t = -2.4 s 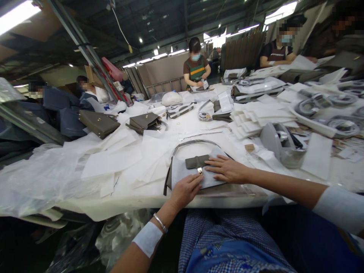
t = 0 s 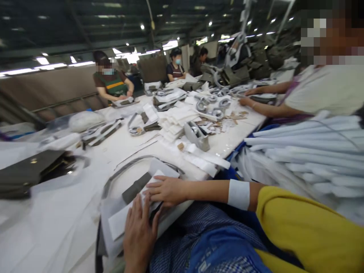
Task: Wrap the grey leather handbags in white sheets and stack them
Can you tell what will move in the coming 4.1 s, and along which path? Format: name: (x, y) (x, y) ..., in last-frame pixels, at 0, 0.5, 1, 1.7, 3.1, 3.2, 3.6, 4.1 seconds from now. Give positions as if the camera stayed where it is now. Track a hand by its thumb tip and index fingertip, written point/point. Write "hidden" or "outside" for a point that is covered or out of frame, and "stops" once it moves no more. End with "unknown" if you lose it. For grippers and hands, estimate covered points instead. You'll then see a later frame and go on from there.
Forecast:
grey leather handbag with white sheet: (138, 197) (138, 197) (142, 190) (141, 194) (139, 194) (139, 194) (138, 197) (132, 199)
white rectangular foam pad: (135, 206) (141, 200) (146, 195) (137, 197) hidden hidden (136, 202) (123, 210)
long white foam strip: hidden (284, 140) (190, 173) hidden hidden hidden hidden hidden
right hand: (160, 209)/(150, 202) (272, 135)/(271, 138) (223, 172)/(213, 163) (153, 216)/(145, 215) (180, 182)/(172, 180) (183, 184)/(178, 181) (175, 187)/(171, 185) (169, 190)/(165, 178)

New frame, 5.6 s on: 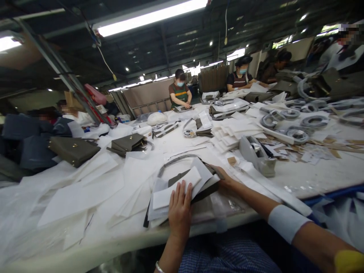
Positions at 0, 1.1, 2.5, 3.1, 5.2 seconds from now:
grey leather handbag with white sheet: (182, 184) (190, 189) stops
white rectangular foam pad: (177, 189) (190, 199) (187, 194) stops
left hand: (187, 201)/(191, 185) (203, 206)/(208, 194) (201, 204)/(208, 188) (213, 207)/(214, 191) (216, 208)/(216, 193)

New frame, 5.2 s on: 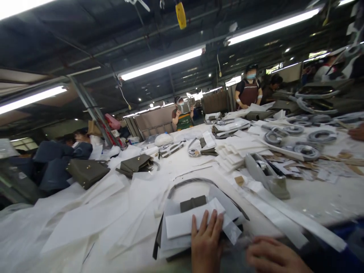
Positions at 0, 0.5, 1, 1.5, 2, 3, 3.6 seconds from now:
long white foam strip: (226, 224) (227, 219) (228, 214) (226, 220) (228, 228) (239, 263) (228, 235)

